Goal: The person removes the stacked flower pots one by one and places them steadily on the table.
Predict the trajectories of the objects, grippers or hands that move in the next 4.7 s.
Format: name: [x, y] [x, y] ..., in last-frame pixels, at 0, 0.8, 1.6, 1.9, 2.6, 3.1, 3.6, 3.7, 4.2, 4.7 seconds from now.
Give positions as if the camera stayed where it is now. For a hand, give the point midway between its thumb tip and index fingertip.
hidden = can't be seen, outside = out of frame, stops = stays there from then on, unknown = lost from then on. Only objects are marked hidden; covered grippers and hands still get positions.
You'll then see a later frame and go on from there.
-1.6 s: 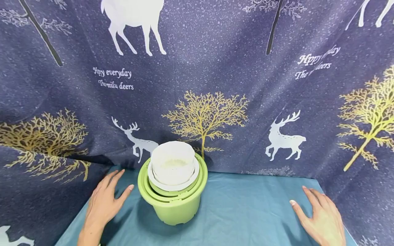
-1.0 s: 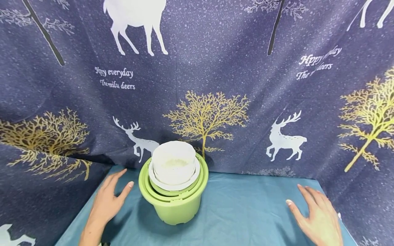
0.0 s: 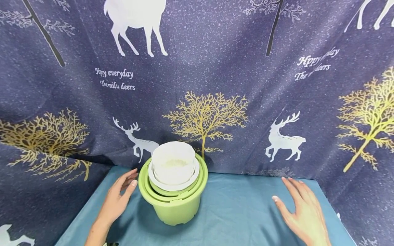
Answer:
right hand: [278, 189] [267, 185] [252, 178] [246, 175] [231, 171] [222, 168] [212, 166] [211, 166] [201, 166] [191, 167]

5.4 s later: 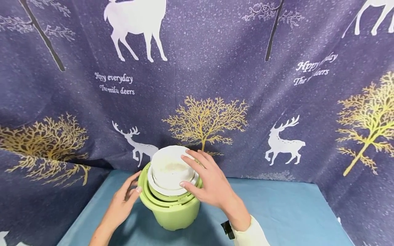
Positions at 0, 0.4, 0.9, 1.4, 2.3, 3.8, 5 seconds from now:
small white ribbed flower pot: [172, 167] [172, 167] [172, 167] [172, 168] [174, 164] [184, 152] [203, 152]
right hand: [180, 171] [177, 173] [176, 176] [178, 179] [182, 177] [193, 166] [210, 170]

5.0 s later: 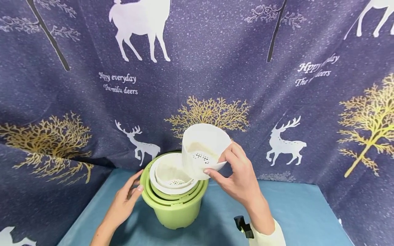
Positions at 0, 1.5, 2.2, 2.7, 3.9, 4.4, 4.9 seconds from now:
small white ribbed flower pot: [205, 152] [231, 164] [233, 172] [232, 177] [228, 183] [229, 185] [229, 186]
right hand: [212, 169] [237, 186] [237, 193] [235, 196] [231, 201] stops

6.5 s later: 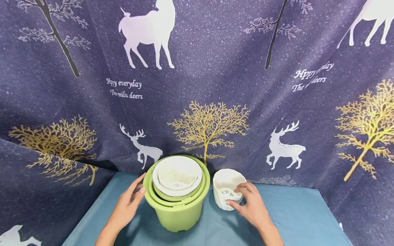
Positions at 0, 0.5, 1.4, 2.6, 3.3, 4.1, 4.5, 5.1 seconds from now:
right hand: [231, 200] [232, 196] [228, 192] [213, 188] [202, 183] [190, 183] [187, 184] [182, 188]

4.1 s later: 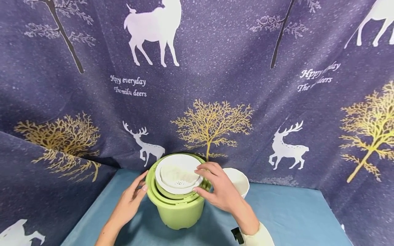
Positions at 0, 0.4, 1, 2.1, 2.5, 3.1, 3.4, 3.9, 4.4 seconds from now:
right hand: [193, 181] [190, 182] [185, 187] [191, 192] [190, 192] [192, 192] [192, 192] [190, 190] [192, 187]

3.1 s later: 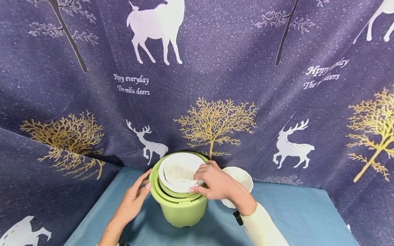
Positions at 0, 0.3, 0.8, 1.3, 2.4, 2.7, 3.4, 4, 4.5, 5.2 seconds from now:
small white ribbed flower pot: [185, 170] [185, 170] [185, 170] [185, 169] [188, 162] [191, 159] [196, 155] [205, 155] [213, 157] [229, 162]
right hand: [195, 190] [195, 190] [194, 189] [195, 186] [199, 176] [200, 174] [206, 171] [213, 173] [221, 175] [237, 183]

